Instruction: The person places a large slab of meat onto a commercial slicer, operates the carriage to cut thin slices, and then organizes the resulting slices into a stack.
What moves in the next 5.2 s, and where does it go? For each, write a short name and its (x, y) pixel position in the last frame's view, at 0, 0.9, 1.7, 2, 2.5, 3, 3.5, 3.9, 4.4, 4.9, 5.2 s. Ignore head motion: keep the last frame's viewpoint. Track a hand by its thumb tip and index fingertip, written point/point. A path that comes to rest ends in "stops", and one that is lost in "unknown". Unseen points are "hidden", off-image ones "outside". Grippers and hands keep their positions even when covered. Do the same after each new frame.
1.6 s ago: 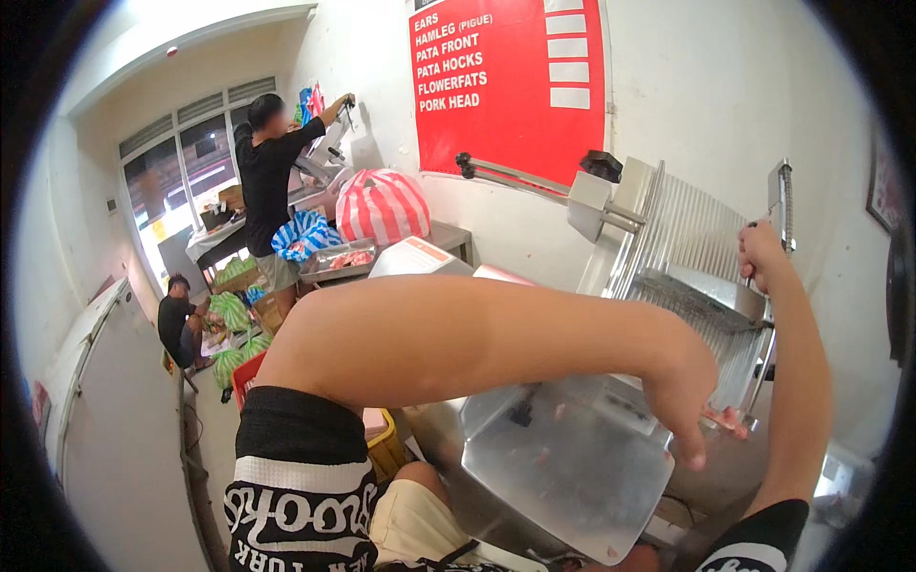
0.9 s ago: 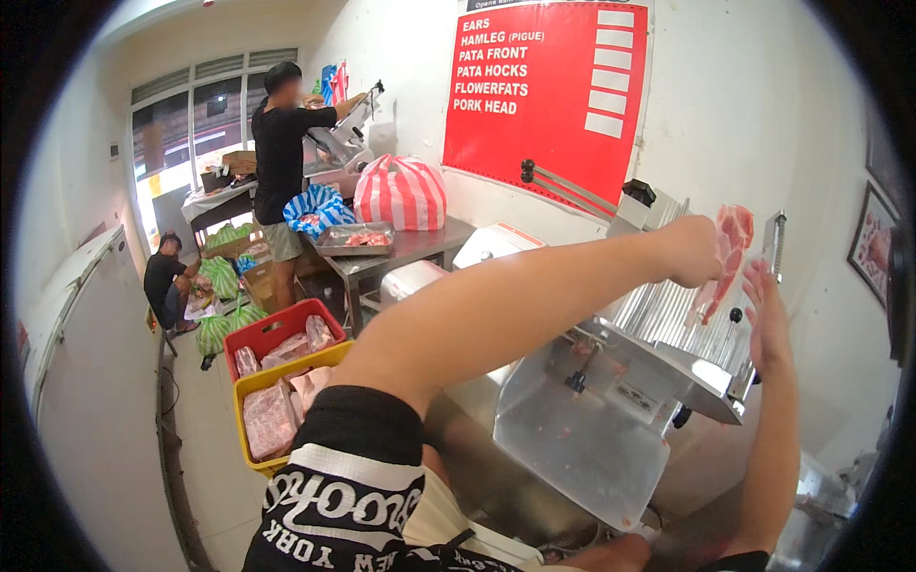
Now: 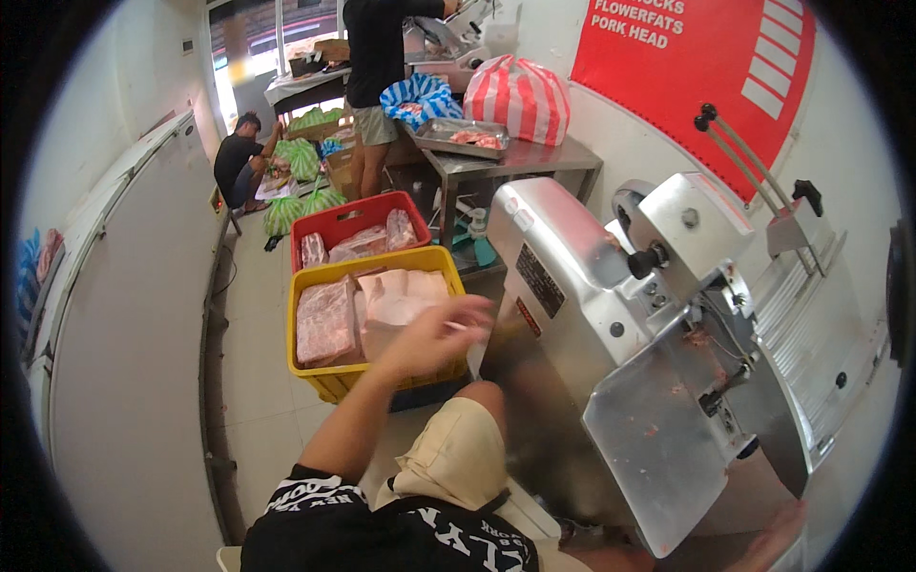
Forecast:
large pork slab: (326, 322) (326, 322) (373, 301) (372, 296) (351, 271) (307, 197) (313, 108) (470, 216) (555, 261) stops
yellow plastic crate: (378, 320) (414, 275) (241, 501) stops
metal meat pusher plate with handle: hidden hidden hidden hidden hidden hidden (592, 277) (591, 168) (567, 104) (563, 113) (527, 137)
sliding metal clamp rods with black knobs: (759, 179) (759, 179) (759, 179) (759, 179) (759, 179) (759, 179) (759, 179) (759, 179) (759, 179) (418, 178) (427, 181)
left hand: (480, 336)/(488, 305) (448, 330)/(421, 329) (412, 351)/(400, 318) (389, 340)/(380, 304) (328, 261)/(317, 253) (229, 185)/(235, 187) (232, 2)/(231, 14) (502, 70)/(496, 52) (312, 71)/(302, 36) (276, 131)/(277, 195) (308, 142)/(277, 207)

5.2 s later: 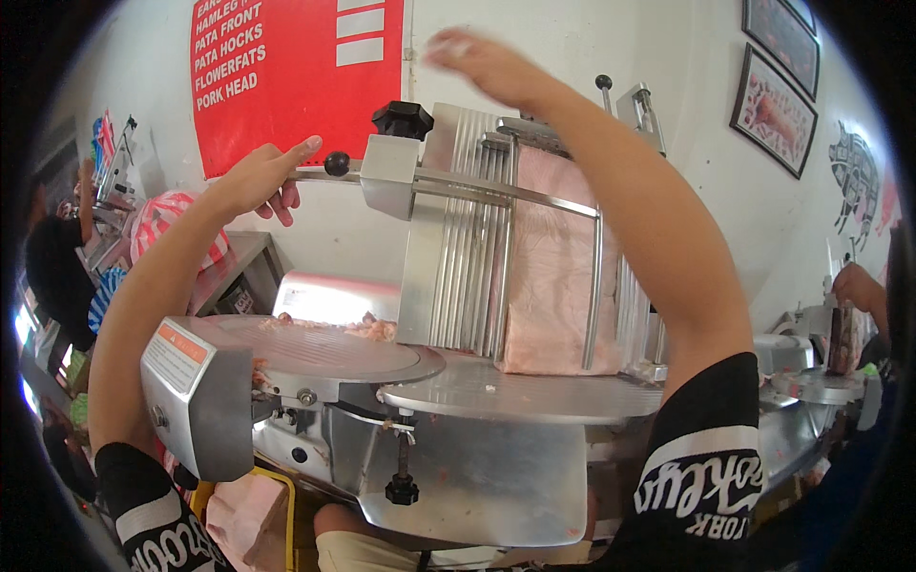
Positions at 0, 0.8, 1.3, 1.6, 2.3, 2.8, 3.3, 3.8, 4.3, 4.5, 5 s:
sliding metal clamp rods with black knobs: (437, 180) (346, 138) stops
stack of thin pork slices: hidden hidden hidden hidden (433, 346) (500, 384) (477, 390) (526, 403) (518, 397) (510, 396) (510, 403)
left hand: (317, 139)/(283, 204) (179, 291)/(197, 278) (396, 328)/(413, 324) (399, 299)/(415, 298) (414, 313)/(426, 315) (500, 364)/(504, 358) (420, 285)/(434, 283) (492, 358)/(494, 351) (505, 348)/(498, 337) (483, 289)/(485, 288) (458, 339)/(459, 338)
right hand: (440, 70)/(450, 57) (581, 158)/(561, 129) (555, 427)/(548, 427) (538, 419)/(534, 418) (576, 430)/(575, 427) (511, 391)/(516, 363) (489, 438)/(473, 393) (549, 399)/(549, 363) (540, 414)/(537, 378) (524, 435)/(517, 390) (527, 420)/(525, 379)

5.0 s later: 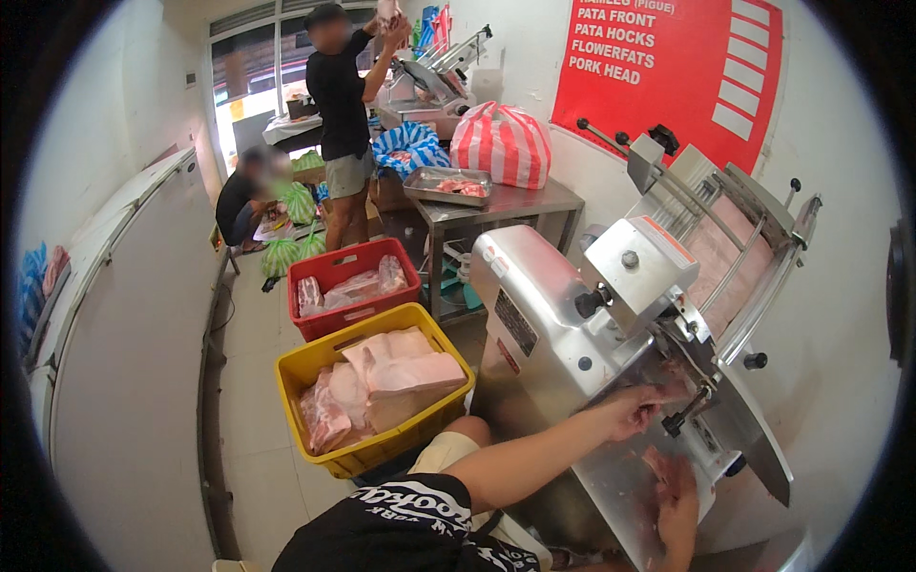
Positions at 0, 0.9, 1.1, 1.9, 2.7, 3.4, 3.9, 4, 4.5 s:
left hand: (662, 394)/(662, 394) (691, 367)/(689, 373) (661, 372)/(663, 377) (676, 384)/(678, 383) (687, 463)/(687, 453) (678, 363)/(683, 370) (671, 433)/(678, 426) (671, 468)/(674, 454) (682, 362)/(690, 364)
right hand: (660, 486)/(680, 457) (633, 500)/(664, 458) (632, 496)/(665, 457) (644, 491)/(671, 460) (683, 477)/(695, 459) (637, 492)/(666, 462) (680, 478)/(702, 452) (688, 479)/(704, 460) (640, 494)/(668, 463)

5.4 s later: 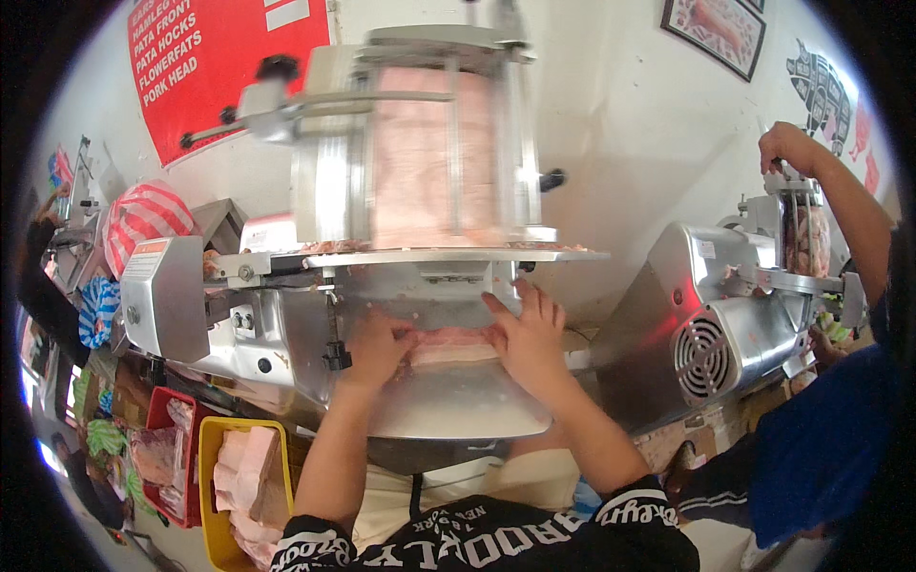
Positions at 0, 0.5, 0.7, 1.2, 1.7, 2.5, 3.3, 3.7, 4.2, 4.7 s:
stack of thin pork slices: (454, 346) (436, 349) (436, 349) (456, 346) (437, 347) (452, 347) (483, 343) stops
left hand: (414, 337)/(402, 324) (356, 254)/(366, 255) (349, 273)/(368, 266) (431, 336)/(426, 318) (368, 247)/(374, 246) (423, 338)/(415, 323) (366, 330)/(365, 322) (345, 335)/(346, 326) stops
right hand: (487, 337)/(493, 296) (444, 394)/(441, 336) (446, 393)/(444, 335) (492, 332)/(497, 302) (451, 374)/(440, 332) (493, 333)/(504, 300) (354, 247)/(359, 244) (355, 261)/(347, 263) (343, 253)/(345, 249) (351, 266)/(346, 275)

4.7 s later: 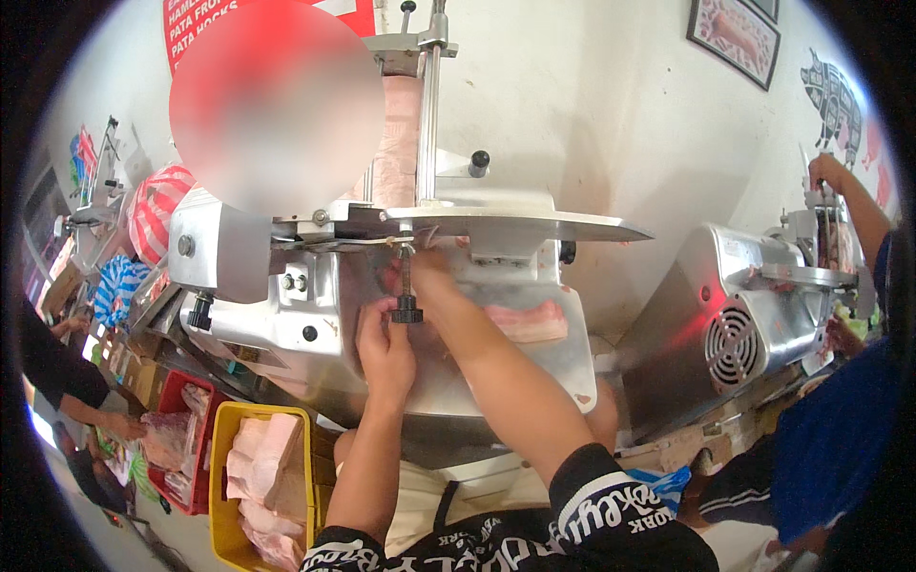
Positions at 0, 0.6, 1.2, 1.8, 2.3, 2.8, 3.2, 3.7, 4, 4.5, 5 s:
left hand: (395, 315)/(397, 306) (414, 310)/(416, 302) (405, 312)/(404, 303) (401, 318)/(400, 308) (396, 321)/(394, 305) (433, 316)/(428, 301) (418, 316)/(411, 298) (421, 315)/(417, 303) (420, 318)/(415, 299) (423, 320)/(414, 299) (428, 317)/(418, 298)
right hand: (400, 244)/(395, 253) (433, 228)/(429, 227) (407, 239)/(398, 239) (417, 234)/(409, 235) (416, 235)/(409, 239) (439, 235)/(433, 237) (421, 237)/(427, 233) (408, 245)/(410, 248) (422, 244)/(420, 251) (419, 241)/(427, 233) (424, 240)/(420, 240)

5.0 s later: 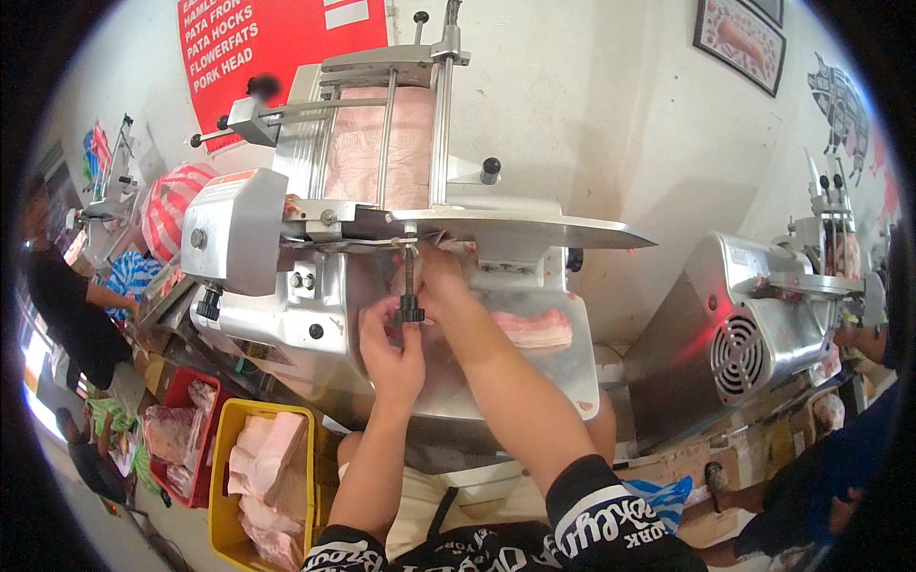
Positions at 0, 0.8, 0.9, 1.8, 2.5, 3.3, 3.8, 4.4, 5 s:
stack of thin pork slices: (531, 330) (531, 330) (531, 330) (525, 324) (491, 328) stops
left hand: (409, 323)/(399, 302) (408, 328)/(390, 299) (411, 326)/(391, 297) (510, 337)/(511, 292) (397, 280)/(406, 272) (411, 239)/(425, 236) (401, 272)/(414, 269) (435, 260)/(440, 256) (406, 255)/(419, 253)
right hand: (410, 242)/(406, 242) (405, 241)/(420, 229) (407, 240)/(420, 229) (548, 314)/(558, 293) (493, 352)/(488, 298) (491, 353)/(480, 305) (490, 342)/(485, 292) (499, 330)/(495, 301) (496, 339)/(492, 296)

